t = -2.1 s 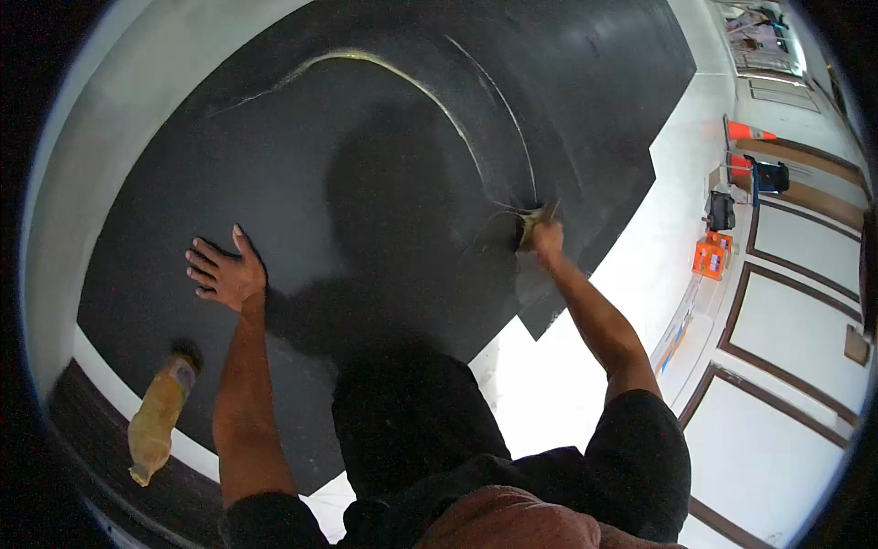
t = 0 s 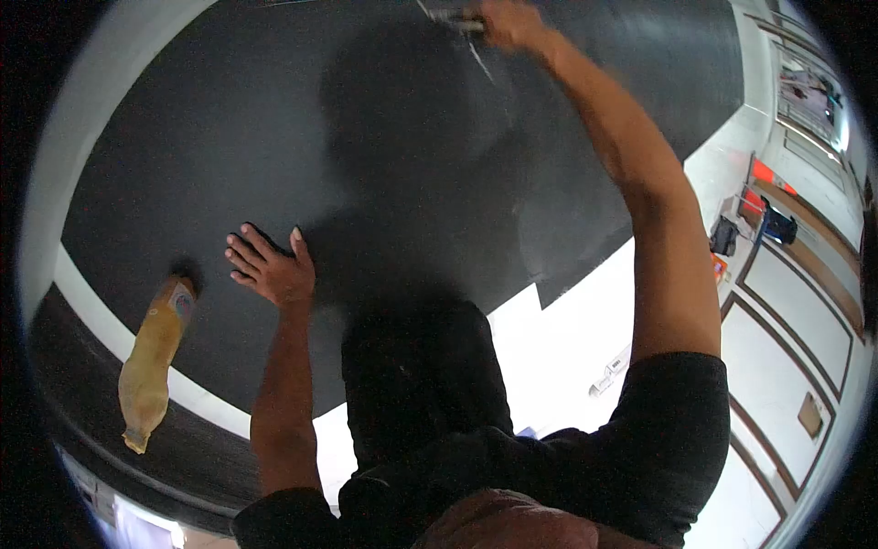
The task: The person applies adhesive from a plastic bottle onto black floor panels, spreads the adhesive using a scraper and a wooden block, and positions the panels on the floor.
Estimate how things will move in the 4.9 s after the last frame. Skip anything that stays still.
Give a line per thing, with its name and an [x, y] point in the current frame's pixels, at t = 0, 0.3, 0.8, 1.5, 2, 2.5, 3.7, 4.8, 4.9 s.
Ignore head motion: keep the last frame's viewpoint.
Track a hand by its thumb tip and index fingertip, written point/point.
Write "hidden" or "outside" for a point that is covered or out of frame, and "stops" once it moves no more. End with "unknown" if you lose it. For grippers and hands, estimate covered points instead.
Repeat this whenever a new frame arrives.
flat scraper with a tan, glue-coated face: [457, 19] [515, 209] [505, 194] [448, 94] [498, 268] [479, 276] [411, 313] [375, 317] [375, 317]
long black floor panel: [590, 254] [590, 254] [590, 254] [590, 254] [590, 254] [590, 254] [590, 254] [590, 254] [604, 305]
left hand: [297, 231]/[245, 226] [298, 230]/[248, 226] [291, 230]/[244, 227] [295, 230]/[244, 226] [304, 231]/[254, 226] [306, 242]/[249, 233] [547, 499]/[560, 487] [524, 507]/[520, 479] [513, 490]/[505, 468]
right hand: [485, 35]/[474, 20] [535, 226]/[521, 206] [502, 186]/[501, 178] [480, 106]/[454, 86] [517, 287]/[506, 267] [486, 300]/[492, 282] [432, 346]/[425, 321] [550, 288]/[561, 276] [537, 298]/[548, 286]

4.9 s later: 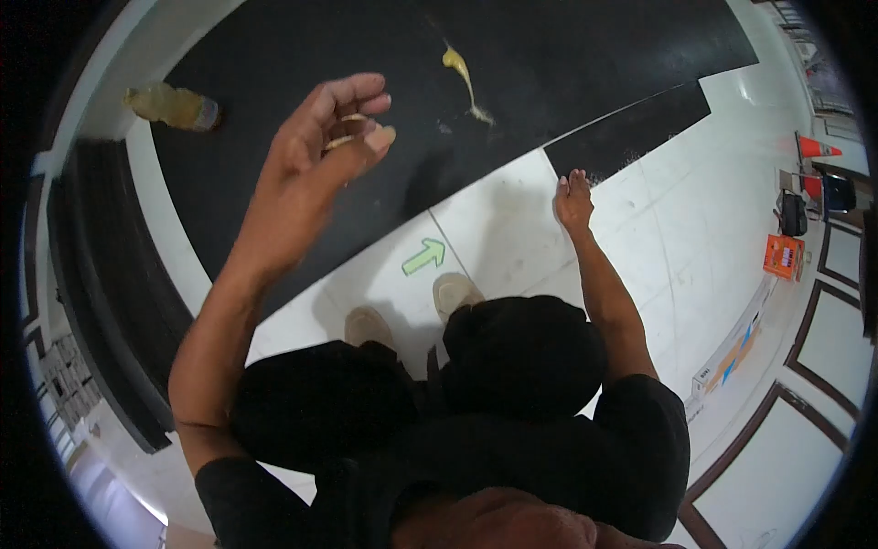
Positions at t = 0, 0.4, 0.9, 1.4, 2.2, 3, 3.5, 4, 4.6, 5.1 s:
long black floor panel: [631, 133] [611, 159] [559, 186] [530, 204] [468, 231] [402, 268] [396, 274] [398, 274] [403, 267] [409, 262]
left hand: [396, 147]/[383, 86] [455, 184]/[444, 126] [405, 243]/[406, 187] [314, 210]/[298, 178] [316, 317]/[294, 322] [294, 334]/[253, 343] [287, 333]/[245, 338] stops
right hand: [561, 178]/[573, 168] [516, 232]/[532, 217] [587, 197]/[581, 199] [535, 229]/[545, 207] [517, 243]/[505, 222] [545, 196]/[575, 192] [538, 195]/[568, 190] [540, 196]/[568, 189] [534, 195]/[570, 189] [532, 193]/[566, 189]

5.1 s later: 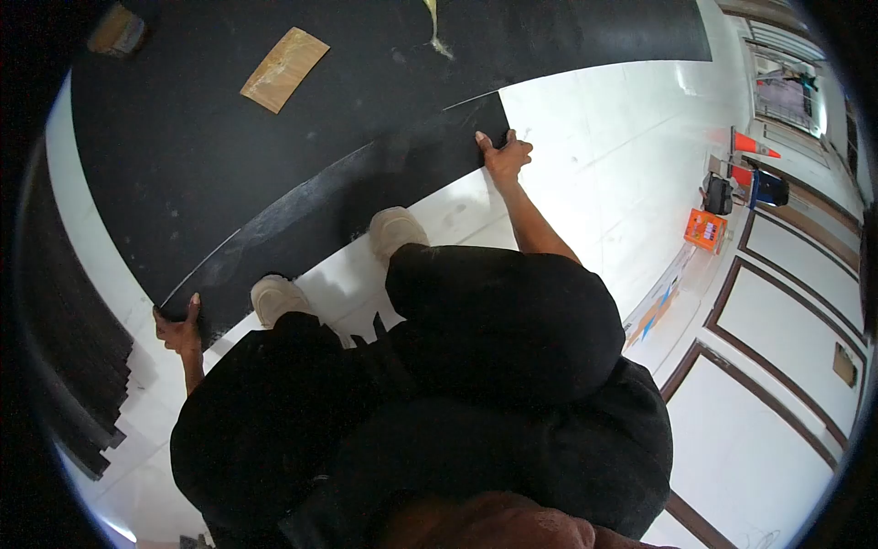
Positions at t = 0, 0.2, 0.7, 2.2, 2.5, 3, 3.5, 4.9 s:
long black floor panel: [336, 206] [336, 204] [332, 210] [307, 228] [301, 229] [316, 221] [190, 310] [353, 200]
right hand: [475, 137]/[509, 136] [476, 137]/[511, 135] [477, 137]/[513, 136] [280, 174]/[270, 141] [271, 194]/[257, 160] [297, 161]/[293, 127] [215, 342]/[146, 393] [305, 71]/[329, 39]

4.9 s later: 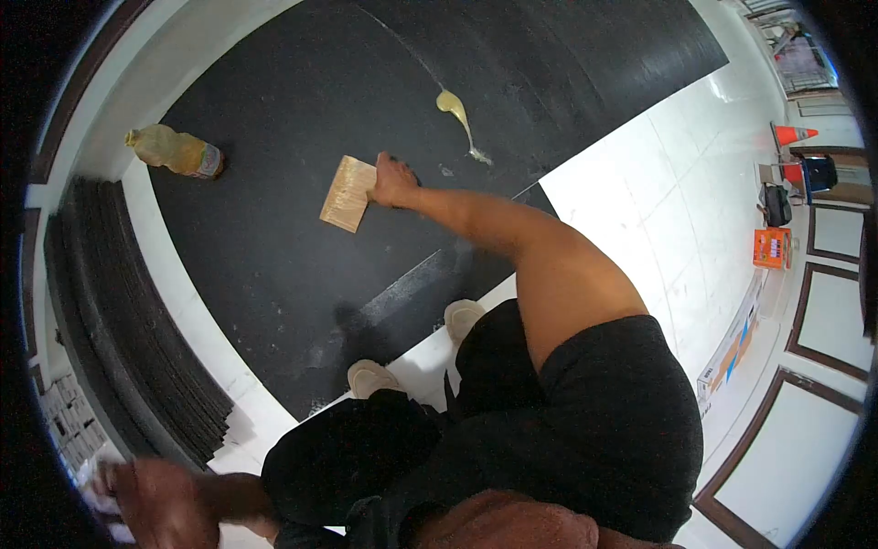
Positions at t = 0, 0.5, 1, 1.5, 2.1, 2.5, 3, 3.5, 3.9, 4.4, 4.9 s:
flat scraper with a tan, glue-coated face: [350, 194] [467, 101] [457, 84] [491, 158] [495, 186] [467, 159] [472, 206] [415, 79] [420, 86] [377, 17] [354, 33]
left hand: [131, 512]/[103, 488] [374, 245]/[352, 189] [415, 227]/[358, 185] [414, 224]/[358, 184] [397, 227]/[356, 183] [317, 230]/[283, 188] [291, 185]/[263, 168] stops
right hand: [371, 194]/[384, 164] [474, 89]/[462, 79] [477, 91]/[468, 80] [514, 173]/[493, 161] [523, 210]/[510, 190] [458, 152]/[471, 146] [493, 226]/[483, 207] [423, 57]/[430, 56] [436, 102]/[436, 85] [375, 4]/[381, 7] [370, 31]/[357, 29]

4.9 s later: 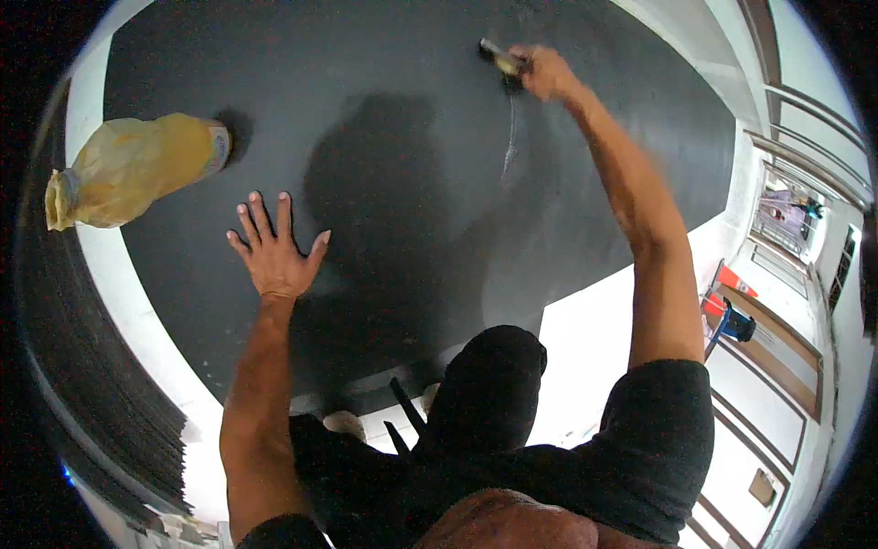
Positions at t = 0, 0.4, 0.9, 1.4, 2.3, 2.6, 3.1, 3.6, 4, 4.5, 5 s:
flat scraper with a tan, glue-coated face: [503, 59] [478, 201] [454, 305] [460, 301] [462, 290] [462, 284] [479, 318] [393, 357] [431, 294] [399, 339] [316, 376]
right hand: [522, 72]/[506, 52] [501, 222]/[484, 202] [478, 323]/[462, 309] [488, 315]/[478, 296] [480, 313]/[477, 291] [488, 305]/[477, 284] [478, 340]/[482, 324] [417, 368]/[403, 353] [432, 320]/[433, 308] [398, 359]/[404, 344] [332, 387]/[316, 372]

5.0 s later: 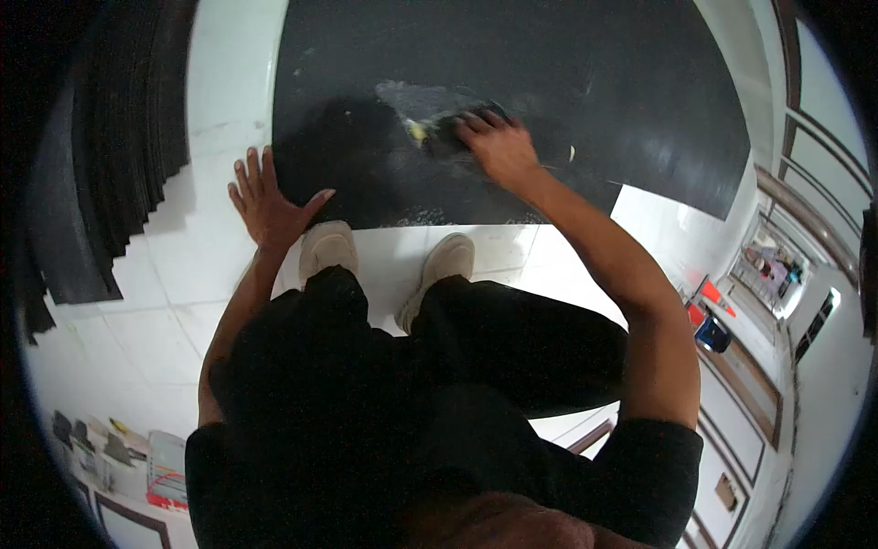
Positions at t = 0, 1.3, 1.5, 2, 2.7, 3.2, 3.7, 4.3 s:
flat scraper with a tan, glue-coated face: [460, 128] [519, 135] [558, 116] [566, 163] [560, 72] [548, 102] [556, 108] [548, 78]
left hand: [325, 191]/[264, 148] [296, 176]/[266, 152] [295, 175]/[267, 151] [303, 173]/[269, 150] [304, 174]/[267, 150] [305, 174]/[269, 150] [295, 198]/[264, 150] [341, 261]/[314, 194]
right hand: [477, 144]/[462, 123] [533, 143]/[514, 131] [584, 131]/[570, 111] [569, 185]/[569, 171] [561, 53]/[559, 48] [568, 125]/[561, 105] [562, 133]/[565, 120] [563, 105]/[565, 82]

